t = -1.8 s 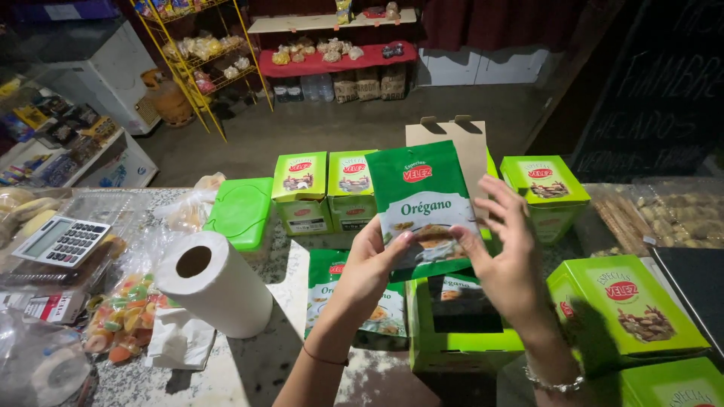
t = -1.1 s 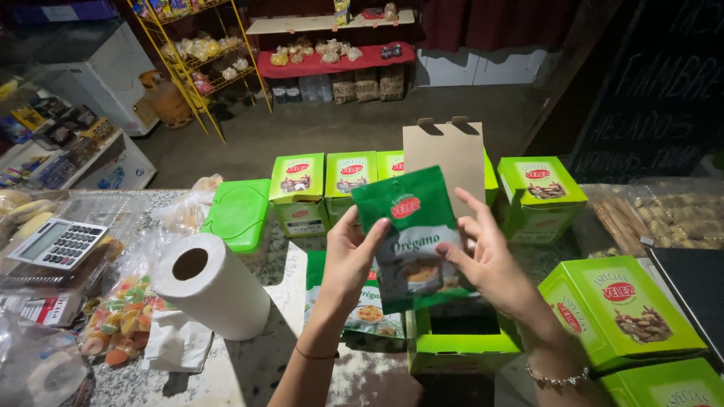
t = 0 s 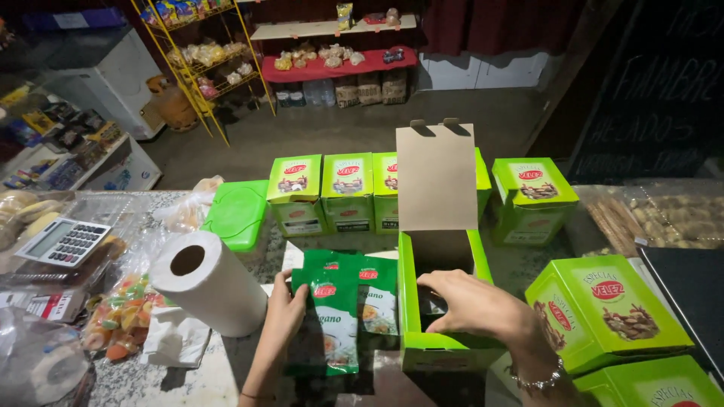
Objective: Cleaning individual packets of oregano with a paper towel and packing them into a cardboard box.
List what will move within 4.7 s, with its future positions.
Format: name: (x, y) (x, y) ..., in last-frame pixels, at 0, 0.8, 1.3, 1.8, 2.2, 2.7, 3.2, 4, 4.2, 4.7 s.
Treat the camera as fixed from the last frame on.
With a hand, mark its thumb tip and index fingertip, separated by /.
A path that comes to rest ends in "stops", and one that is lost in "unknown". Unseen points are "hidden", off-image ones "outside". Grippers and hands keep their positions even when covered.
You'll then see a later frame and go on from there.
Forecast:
green oregano packet: (325, 322) (287, 339) stops
green oregano packet: hidden hidden hidden (428, 276) (450, 248) (378, 216) (380, 209) (364, 237) hidden (323, 322)
left hand: (303, 286)/(298, 273) (320, 271)/(303, 280) (292, 269)/(274, 253) (362, 257)/(363, 236) (423, 239)/(425, 250) (390, 231)/(421, 238) (408, 241)/(406, 225) (391, 240)/(381, 222) (355, 239)/(344, 214) (365, 306)/(365, 280)
right hand: (429, 335)/(417, 282) (423, 310)/(423, 303) (429, 282)/(436, 290) (434, 254)/(438, 261) (468, 218)/(470, 220) (402, 281)/(404, 267) (429, 246)/(453, 226) (415, 257)/(431, 245) (429, 247)/(435, 235) (433, 319)/(430, 291)

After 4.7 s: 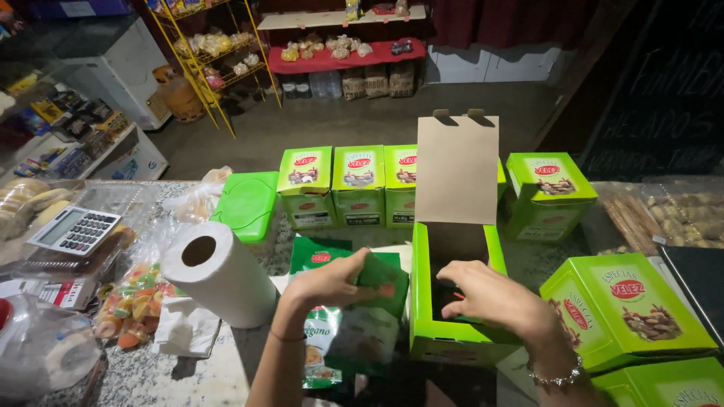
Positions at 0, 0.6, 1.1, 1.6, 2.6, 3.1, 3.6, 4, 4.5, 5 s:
green oregano packet: (366, 319) (371, 334) (371, 341) stops
green oregano packet: hidden hidden hidden hidden (454, 255) (475, 240) (497, 227) (458, 237) (428, 211) (418, 216)
left hand: (378, 300)/(377, 274) (356, 289)/(359, 287) (362, 265)/(342, 248) (340, 247)/(345, 238) (443, 297)/(437, 284) (444, 258)/(442, 282) (459, 270)/(459, 239) (423, 242)/(424, 223) (414, 232)/(408, 203) (413, 242)/(398, 195)
right hand: (446, 315)/(443, 287) (446, 325)/(443, 293) (449, 322)/(440, 289) (444, 312)/(446, 304) (467, 239)/(474, 241) (513, 219)/(512, 215) (529, 212)/(545, 203) (479, 215)/(500, 190) (441, 253)/(454, 202) (439, 254)/(437, 214)

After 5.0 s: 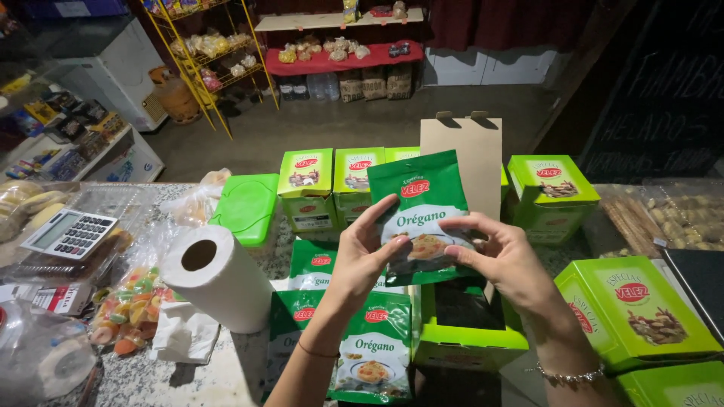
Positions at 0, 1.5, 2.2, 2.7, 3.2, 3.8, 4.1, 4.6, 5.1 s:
green oregano packet: (422, 218) (329, 268) (318, 273) stops
green oregano packet: hidden hidden hidden (458, 260) (495, 210) (386, 205) (414, 213) (423, 213) (418, 217)
left hand: (416, 244)/(400, 197) (304, 264)/(307, 257) (441, 291)/(444, 263) (440, 304)/(443, 239) (448, 257)/(461, 246) (407, 235)/(417, 214) (404, 229)/(424, 227) (401, 226)/(422, 229) (392, 230)/(379, 219)
right hand: (442, 256)/(440, 216) (453, 328)/(445, 292) (471, 290)/(464, 297) (464, 241)/(469, 241) (533, 210)/(541, 207) (433, 265)/(431, 249) (455, 244)/(458, 203) (461, 235)/(466, 206) (462, 229)/(463, 214)

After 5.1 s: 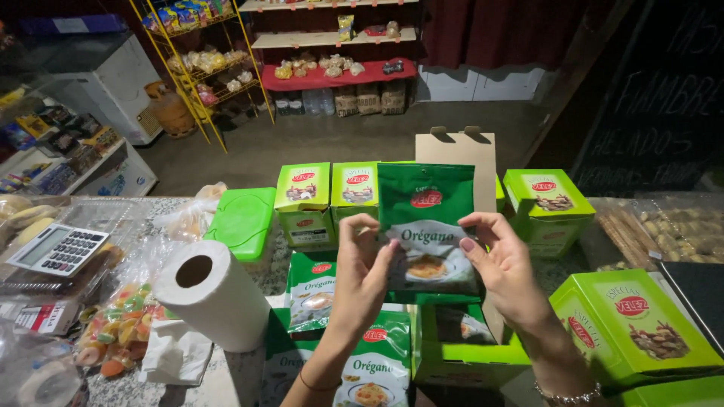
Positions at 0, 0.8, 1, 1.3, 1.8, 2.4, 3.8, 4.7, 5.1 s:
green oregano packet: (428, 233) (384, 282) stops
green oregano packet: hidden hidden hidden hidden hidden (454, 287) (417, 217) (425, 217) (420, 226)
left hand: (392, 244)/(380, 233) (357, 284)/(364, 272) (359, 284)/(362, 277) (400, 272)/(410, 251) (460, 345)/(432, 261) (463, 346)/(423, 256) (382, 235)/(425, 229) (427, 261)/(418, 232) (388, 230)/(397, 262)
right hand: (462, 243)/(463, 227) (458, 341)/(460, 325) (463, 340)/(463, 331) (463, 327)/(464, 322) (454, 289)/(444, 281) (475, 268)/(473, 272) (441, 283)/(429, 274) (449, 269)/(459, 220) (446, 270)/(443, 229)

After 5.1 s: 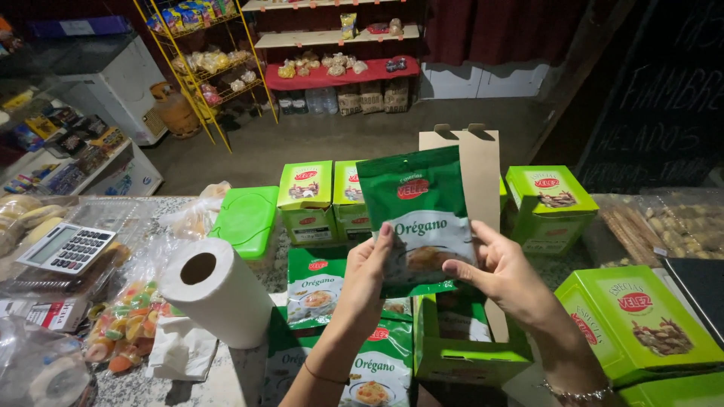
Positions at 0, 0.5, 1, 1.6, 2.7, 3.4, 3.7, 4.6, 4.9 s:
green oregano packet: (420, 223) (415, 236) (432, 260) (387, 260) (335, 337) (316, 339) stops
left hand: (388, 227)/(398, 259) (404, 234)/(400, 249) (388, 230)/(395, 267) (359, 233)/(352, 210) (316, 287)/(313, 269) (432, 337)/(426, 308) (428, 327)/(418, 320) (427, 329)/(427, 292) (425, 324)/(418, 317)
right hand: (447, 267)/(444, 226) (439, 275)/(442, 238) (444, 242)/(439, 249) (456, 244)/(453, 228) (461, 332)/(462, 324) (436, 336)/(446, 332) (451, 325)/(456, 330) (447, 340)/(457, 337) (455, 334)/(458, 330)

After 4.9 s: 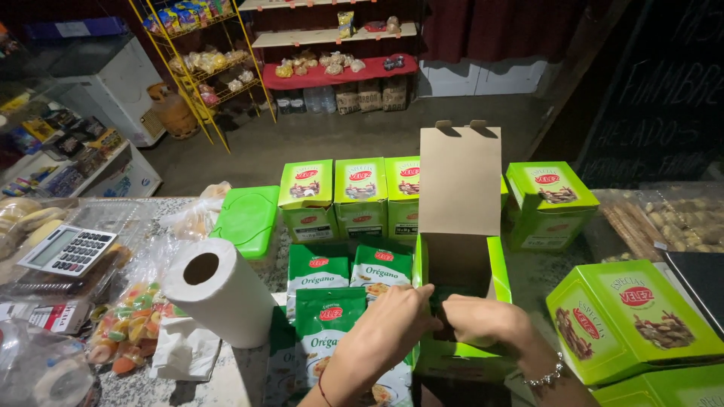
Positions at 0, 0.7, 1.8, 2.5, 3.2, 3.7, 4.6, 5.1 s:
green oregano packet: hidden (463, 281) (432, 209) (439, 210) (438, 216) (421, 234) (378, 292) (376, 313)
left hand: (431, 320)/(423, 313) (405, 312)/(433, 282) (409, 238)/(405, 217) (405, 236)/(415, 220) (427, 259)/(414, 211) (400, 243)/(379, 195) (364, 270)/(375, 252) (349, 296)/(352, 274)
right hand: (460, 329)/(463, 325) (465, 255)/(465, 268) (468, 238)/(493, 181) (454, 250)/(469, 193) (457, 254)/(475, 191) (447, 272)/(454, 203) (454, 261)/(439, 235) (454, 282)/(439, 265)

